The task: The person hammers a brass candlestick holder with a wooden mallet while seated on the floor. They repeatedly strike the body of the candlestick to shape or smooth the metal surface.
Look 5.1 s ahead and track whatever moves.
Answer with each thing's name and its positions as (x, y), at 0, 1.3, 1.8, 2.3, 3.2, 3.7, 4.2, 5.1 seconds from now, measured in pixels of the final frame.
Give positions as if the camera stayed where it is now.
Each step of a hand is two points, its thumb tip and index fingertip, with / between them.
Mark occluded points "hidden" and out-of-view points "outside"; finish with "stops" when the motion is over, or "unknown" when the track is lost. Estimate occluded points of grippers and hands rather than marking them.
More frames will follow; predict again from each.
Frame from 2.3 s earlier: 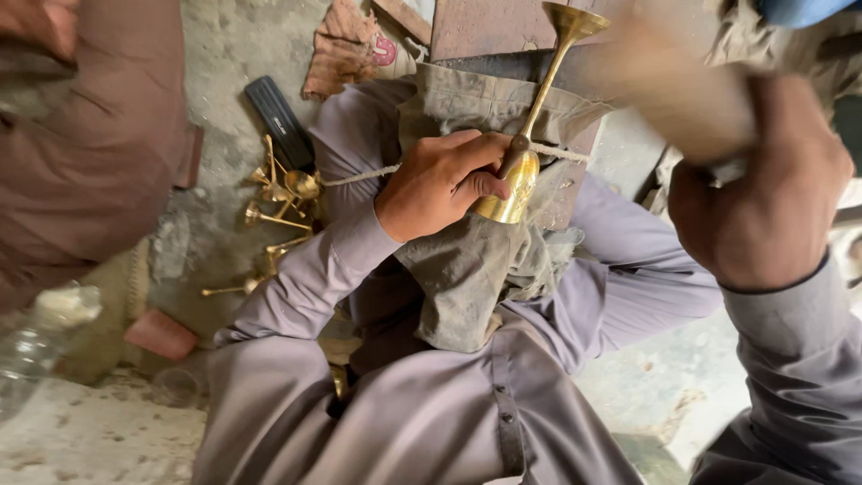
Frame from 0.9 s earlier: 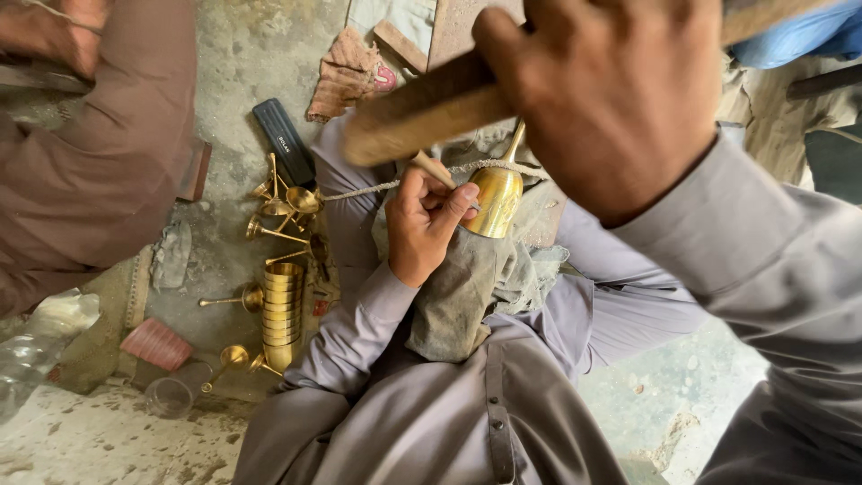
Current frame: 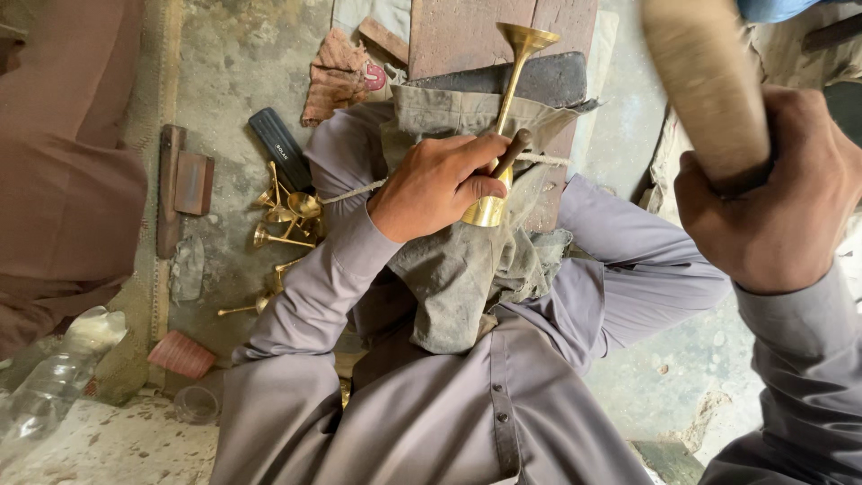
wooden mallet: (707, 101) (608, 277) (714, 400) (714, 400) (594, 314) (582, 276) (656, 152) (669, 66)
small engraving chisel: (509, 155) (299, 214) (299, 217) (309, 221) (315, 226) (352, 228) (359, 189) (470, 129)
goblet-shaped brass candlestick holder: (501, 145) (501, 145) (496, 111) (487, 136) (465, 135) stops
left hand: (510, 192)/(509, 155) (326, 222)/(310, 209) (326, 222)/(306, 206) (342, 228)/(315, 215) (344, 233)/(323, 221) (378, 236)/(361, 223) (390, 199)/(368, 178) (484, 161)/(462, 129)
right hand: (706, 161)/(741, 126) (564, 303)/(604, 295) (431, 194)/(513, 120) (431, 188)/(492, 122) (558, 272)/(558, 248) (567, 253)/(516, 228) (637, 160)/(593, 104) (657, 155)/(679, 91)

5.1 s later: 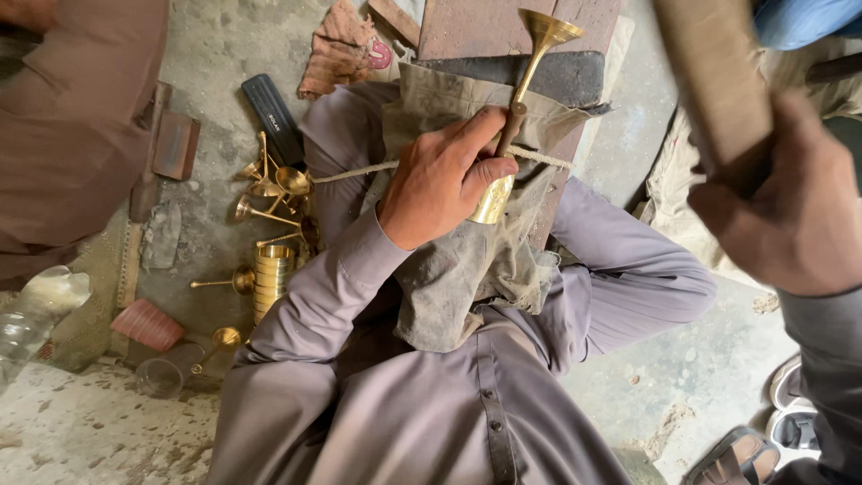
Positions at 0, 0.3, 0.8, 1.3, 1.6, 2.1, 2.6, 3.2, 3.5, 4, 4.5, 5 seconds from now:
wooden mallet: (721, 94) (664, 70) (543, 138) (655, 126) (680, 106) (679, 131) (600, 103) (603, 204) (575, 234) (642, 230) (621, 196) (680, 141)
small engraving chisel: (509, 132) (493, 135) (490, 148) (487, 160) (488, 153) (465, 150) (462, 159) (445, 197) (438, 212) (459, 178) (487, 175) (518, 171)
left hand: (520, 166)/(501, 130) (507, 162)/(495, 119) (464, 179)/(448, 171) (504, 175)/(482, 149) (501, 178)/(483, 160) (487, 169)/(467, 155) (485, 173)/(463, 164) (465, 213)/(460, 194) (473, 212)/(464, 197) (483, 199)/(450, 161) (483, 215)/(461, 179) (517, 197)/(510, 161)
right hand: (695, 181)/(725, 120) (729, 102)/(712, 55) (604, 120)/(605, 81) (716, 141)/(706, 97) (715, 152)/(701, 111) (774, 177)/(761, 120) (687, 109)/(664, 79) (523, 174)/(549, 131) (523, 201)/(551, 160) (645, 196)/(717, 136) (678, 167)/(687, 130) (741, 176)/(725, 148)

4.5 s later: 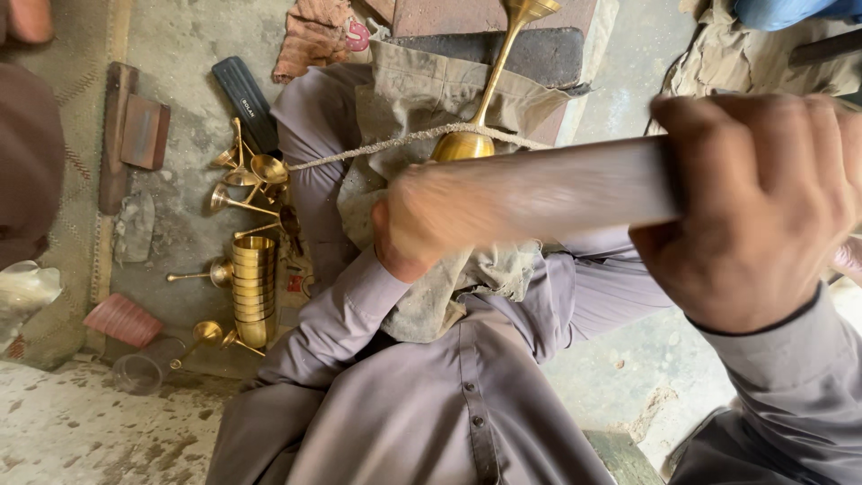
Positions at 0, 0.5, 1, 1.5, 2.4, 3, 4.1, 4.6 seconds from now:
wooden mallet: (606, 186) (671, 125) (628, 194) (632, 240) (633, 212) (634, 172) (620, 110) (632, 181)
small engraving chisel: (471, 163) (502, 158) (542, 170) (548, 197) (542, 187) (525, 164) (466, 152) hidden
left hand: (468, 204)/(443, 168) (501, 186)/(494, 148) (520, 179)/(540, 152) (534, 191)/(546, 185) (526, 175)/(539, 170) (508, 179)/(524, 149) (486, 179)/(461, 161) (472, 200)/(456, 175)
right hand: (665, 155)/(674, 115) (733, 162)/(716, 133) (646, 225)/(652, 196) (586, 251)/(610, 238) (617, 232)/(643, 208) (645, 203)/(676, 161) (700, 156)/(687, 119) (707, 196)/(704, 143)

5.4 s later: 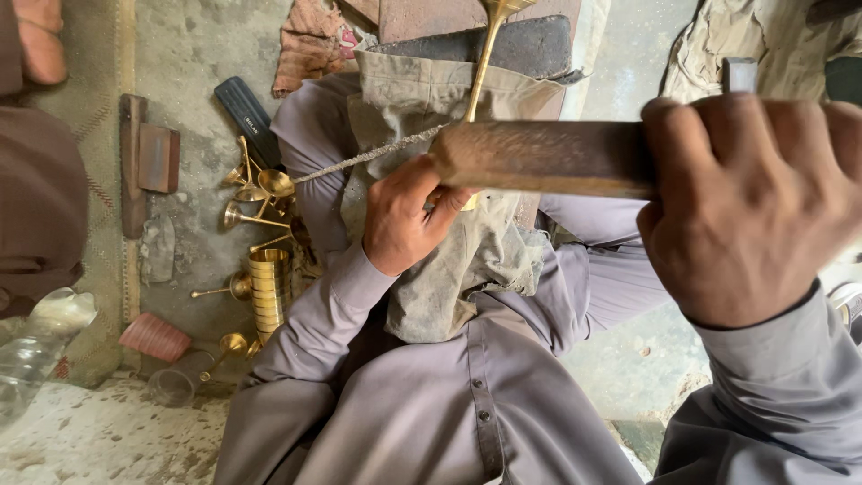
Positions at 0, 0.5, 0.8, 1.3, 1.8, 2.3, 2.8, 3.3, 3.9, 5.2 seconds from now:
wooden mallet: (613, 159) (636, 165) (688, 171) (604, 228) (570, 226) (634, 192) (641, 119) (652, 165) (638, 243) (620, 117)
small engraving chisel: hidden hidden (389, 174) (335, 202) (320, 200) (422, 148) (463, 145) (495, 159) (524, 204) (464, 152)
left hand: (468, 189)/(451, 171) (485, 192)/(468, 174) (417, 185)/(402, 178) (363, 206)/(347, 196) (341, 206)/(333, 199) (444, 175)/(426, 148) (475, 176)/(461, 132) (487, 189)/(490, 146) (482, 196)/(542, 186) (478, 188)/(461, 155)
right hand: (707, 163)/(675, 125) (714, 173)/(703, 128) (635, 216)/(681, 187) (575, 270)/(607, 252) (591, 221)/(581, 191) (601, 242)/(640, 216) (697, 184)/(698, 125) (696, 183)/(708, 116) (642, 261)/(680, 242) (657, 110)/(652, 67)

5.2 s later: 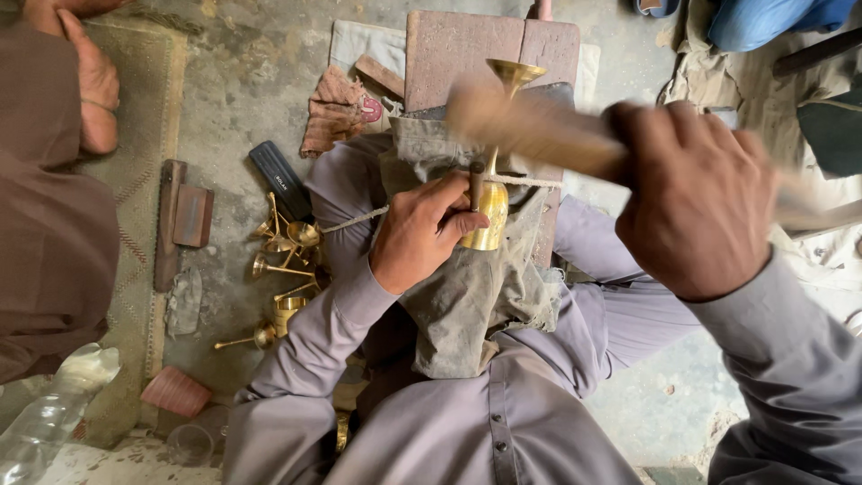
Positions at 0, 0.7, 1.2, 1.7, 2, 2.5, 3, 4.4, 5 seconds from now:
wooden mallet: (613, 151) (630, 182) (738, 133) (649, 180) (735, 127) (687, 166) (646, 173) (626, 230) (707, 165)
small engraving chisel: (475, 189) (471, 187) (510, 203) (516, 202) (518, 200) (505, 206) (472, 193) (519, 217) (503, 189)
left hand: (491, 219)/(473, 191) (491, 211)/(470, 187) (508, 226)/(508, 190) (509, 228)/(512, 192) (506, 229)/(507, 195) (506, 230)/(506, 198) (493, 215)/(470, 197) (498, 232)/(519, 205) (502, 221)/(502, 183)
right hand: (645, 143)/(636, 108) (675, 180)/(661, 138) (659, 199)/(667, 172) (660, 189)/(657, 159) (668, 186)/(674, 152) (659, 201)/(666, 168) (677, 189)/(669, 146) (655, 240)/(655, 199) (671, 216)/(702, 176)

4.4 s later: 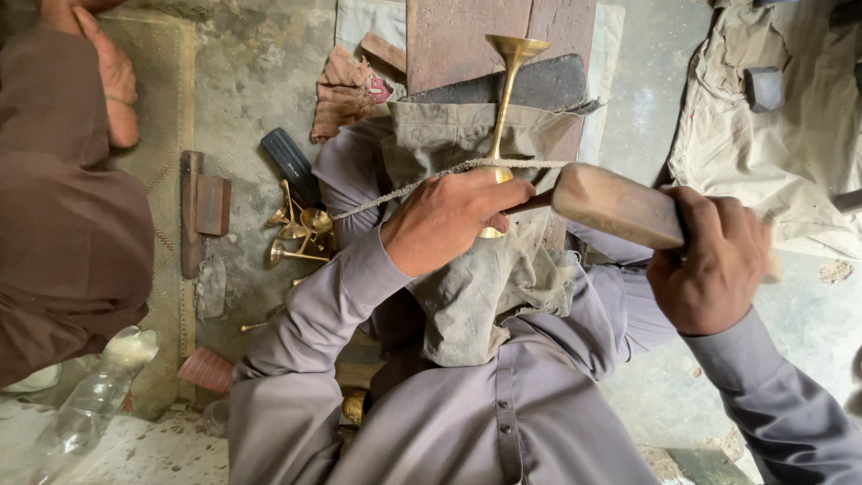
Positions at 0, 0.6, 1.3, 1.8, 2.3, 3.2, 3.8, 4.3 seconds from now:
wooden mallet: (646, 218) (742, 147) (648, 125) (598, 100) (609, 123) (632, 80) (646, 153) (763, 167)
small engraving chisel: (528, 203) (511, 173) (502, 181) (470, 176) (472, 183) (474, 172) (478, 168) (523, 193)
left hand: (505, 219)/(528, 191) (509, 208)/(510, 168) (503, 211)/(497, 172) (491, 201)/(468, 185) (492, 204)/(468, 186) (491, 199)/(471, 177) (494, 199)/(476, 169) (510, 222)/(519, 179)
right hand: (678, 229)/(680, 185) (697, 204)/(735, 160) (677, 156)/(673, 109) (655, 120)/(644, 73) (657, 110)/(641, 76) (645, 115)/(656, 79) (689, 147)/(682, 122) (683, 194)/(699, 177)

